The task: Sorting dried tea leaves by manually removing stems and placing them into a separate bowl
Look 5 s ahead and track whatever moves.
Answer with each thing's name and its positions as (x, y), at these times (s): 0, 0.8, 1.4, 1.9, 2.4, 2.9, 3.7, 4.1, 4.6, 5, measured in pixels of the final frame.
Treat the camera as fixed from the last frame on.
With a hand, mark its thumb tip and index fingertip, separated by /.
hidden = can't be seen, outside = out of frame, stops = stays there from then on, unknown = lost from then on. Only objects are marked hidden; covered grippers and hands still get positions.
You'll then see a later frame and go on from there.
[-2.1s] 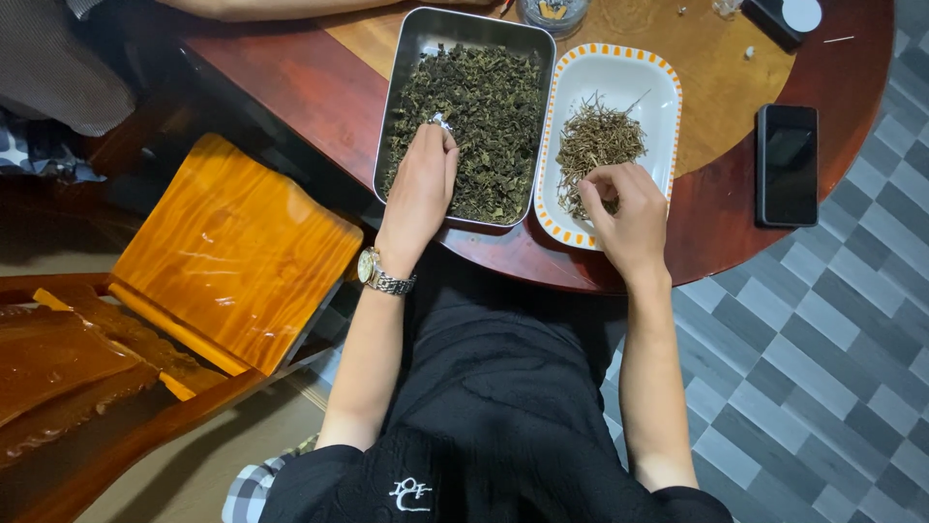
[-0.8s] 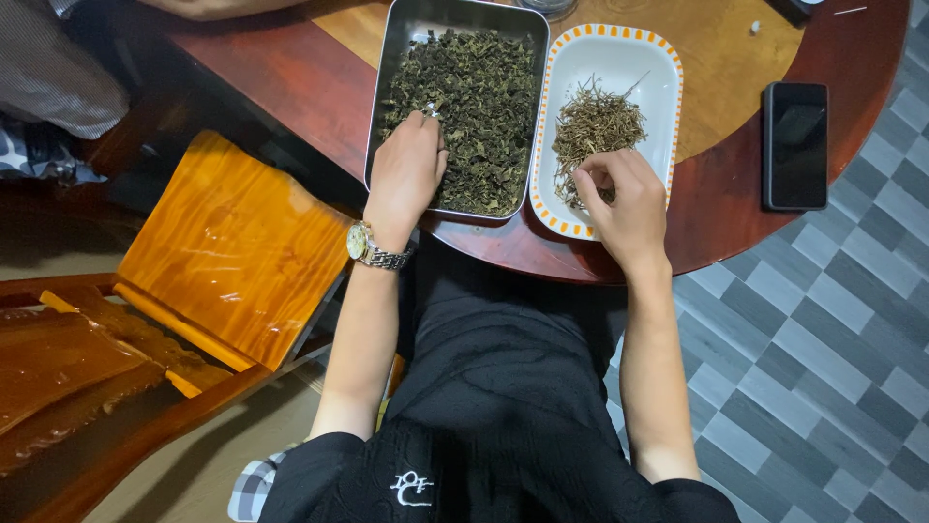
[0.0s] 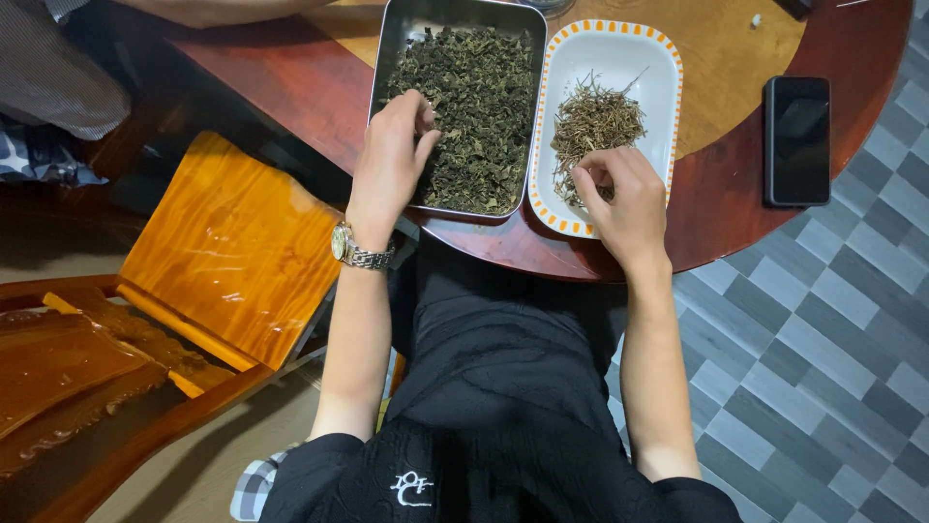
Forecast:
left hand: (437, 135)/(427, 126) (418, 154)/(416, 148) (418, 145)/(422, 144) (442, 141)/(443, 139) (573, 173)/(569, 171) (568, 162)/(562, 168) (465, 132)/(462, 134) (475, 128)/(476, 133) (591, 156)/(592, 157) (590, 158)/(595, 148)
right hand: (580, 168)/(583, 173) (576, 167)/(580, 172) (575, 168)/(580, 172) (574, 169)/(580, 172) (578, 167)/(580, 174) (587, 164)/(590, 168) (587, 167)/(588, 166) (584, 168)/(586, 168) (589, 164)/(594, 154) (596, 162)/(596, 161)

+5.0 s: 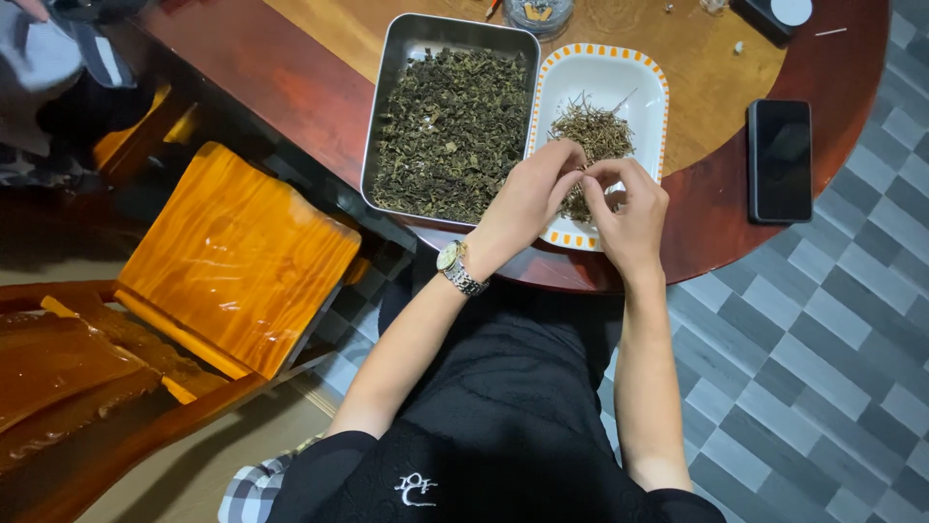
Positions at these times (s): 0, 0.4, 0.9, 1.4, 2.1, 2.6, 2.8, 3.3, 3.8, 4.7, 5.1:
left hand: (582, 170)/(586, 161) (582, 170)/(589, 165) (571, 181)/(582, 174) (441, 159)/(441, 159) (448, 164)/(445, 162) (459, 207)/(456, 203) (459, 207)/(457, 204) (455, 199)/(450, 204) (456, 192)/(448, 197) (459, 196)/(451, 197) (463, 196)/(452, 194)
right hand: (588, 174)/(588, 174) (590, 174)/(591, 173) (595, 174)/(601, 175) (597, 171)/(594, 170) (588, 172)/(589, 174) (586, 173)/(587, 177) (584, 174)/(586, 176) (583, 175)/(585, 177) (581, 175)/(583, 178) (538, 213)/(549, 195) (544, 204)/(551, 189)

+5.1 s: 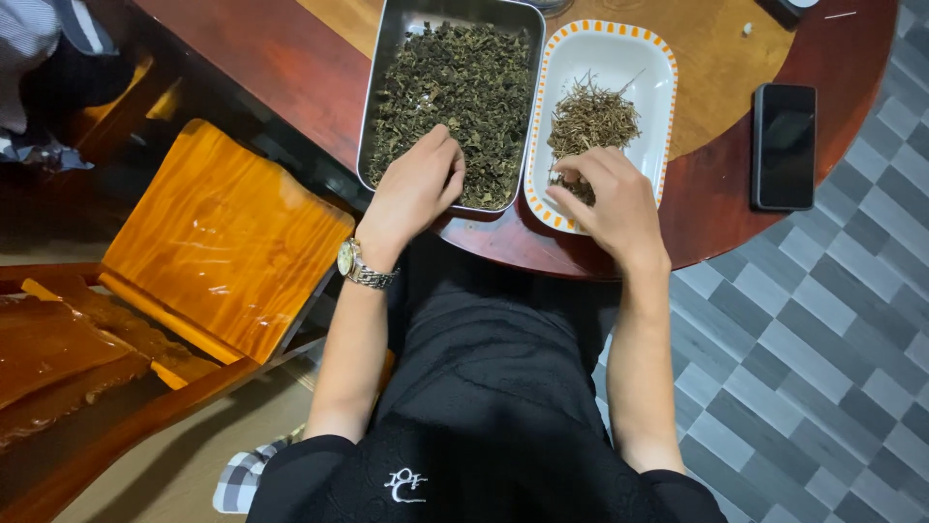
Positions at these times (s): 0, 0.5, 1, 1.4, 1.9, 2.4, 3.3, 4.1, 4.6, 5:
left hand: (464, 177)/(453, 175) (463, 174)/(456, 174) (460, 170)/(452, 170) (456, 186)/(446, 179) (449, 173)/(448, 170) (456, 171)/(451, 167) (484, 187)/(473, 180) (454, 144)/(458, 152) (445, 159)/(436, 161) (453, 176)/(439, 165)
right hand: (548, 187)/(556, 171) (468, 161)/(469, 163) (466, 160)/(473, 166) (566, 150)/(572, 155) (588, 159)/(590, 155) (561, 162)/(561, 162) (482, 188)/(492, 178) (542, 156)/(544, 165) (553, 156)/(555, 166) (553, 159)/(555, 166)

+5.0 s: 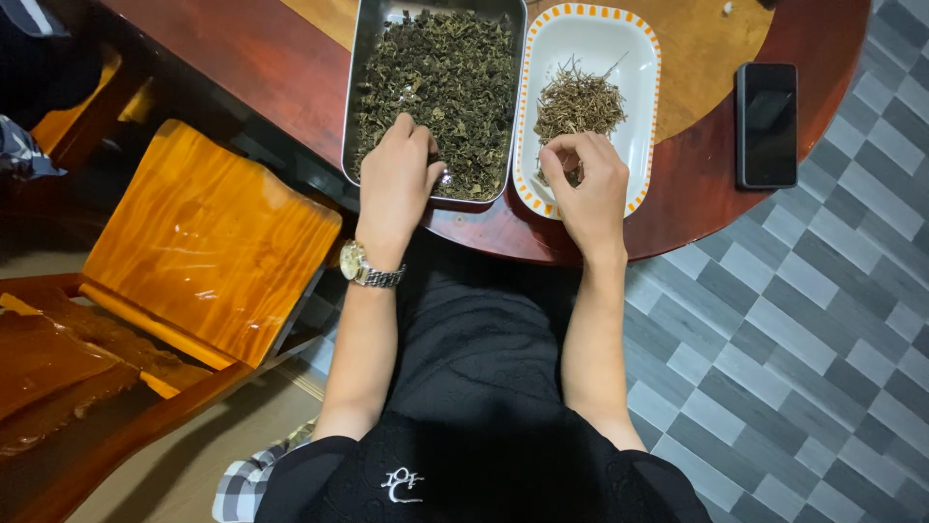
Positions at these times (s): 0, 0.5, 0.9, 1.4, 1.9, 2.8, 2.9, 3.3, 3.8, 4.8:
left hand: (443, 168)/(429, 158) (461, 165)/(449, 151) (474, 130)/(459, 136) (468, 127)/(482, 118) (449, 179)/(403, 102) (441, 128)/(445, 107) (446, 127)/(447, 110) (450, 129)/(443, 125) (452, 128)/(450, 102) (452, 141)/(453, 122)

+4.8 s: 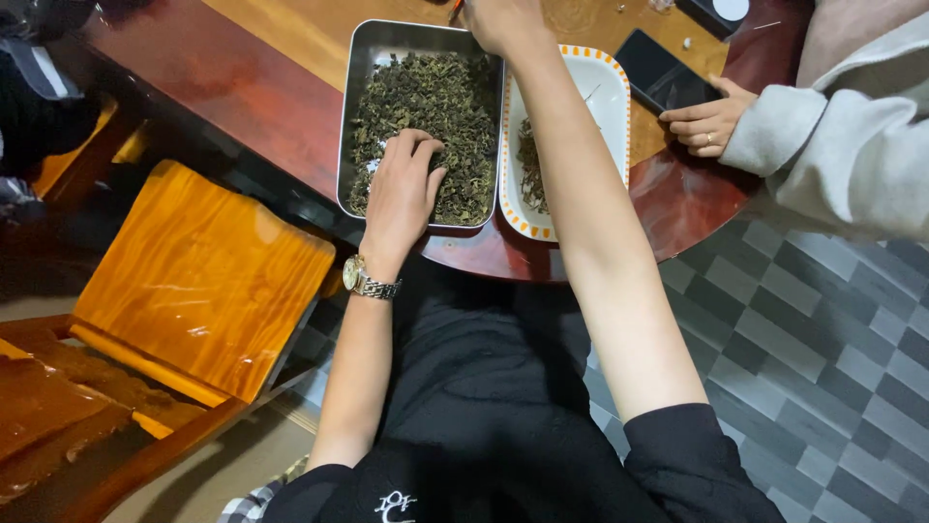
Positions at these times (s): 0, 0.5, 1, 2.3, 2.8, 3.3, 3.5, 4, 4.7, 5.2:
small dried tea sprig: hidden hidden hidden hidden hidden (438, 152) (440, 154) (448, 159) (460, 159) hidden
left hand: (441, 171)/(442, 154) (440, 170)/(441, 155) (440, 169)/(435, 151) (437, 168)/(432, 164) (441, 162)/(435, 164) (443, 164)/(436, 162) (445, 168)/(437, 165) (453, 172)/(443, 170) (458, 172)/(444, 172) (444, 154)/(440, 160)

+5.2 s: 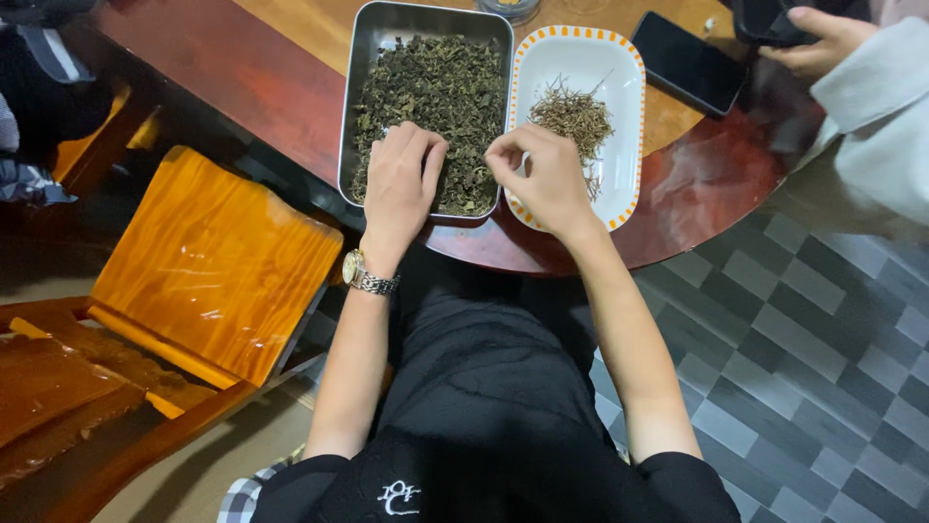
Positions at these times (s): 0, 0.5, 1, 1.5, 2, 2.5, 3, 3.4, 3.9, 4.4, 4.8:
left hand: (447, 144)/(444, 150) (378, 117)/(377, 138) (352, 152)/(346, 160) (382, 146)/(387, 153) (392, 147)/(395, 146) (386, 144)/(382, 147) (384, 147)/(389, 145) (418, 151)/(436, 138) (555, 189)/(574, 184) (466, 149)/(468, 155) (395, 141)/(394, 142)
right hand: (488, 159)/(490, 157) (554, 166)/(558, 174) (573, 179)/(579, 193) (568, 183)/(571, 194) (556, 182)/(569, 193) (564, 185)/(568, 196) (556, 182)/(568, 193) (554, 191)/(564, 191) (568, 187)/(569, 185) stops

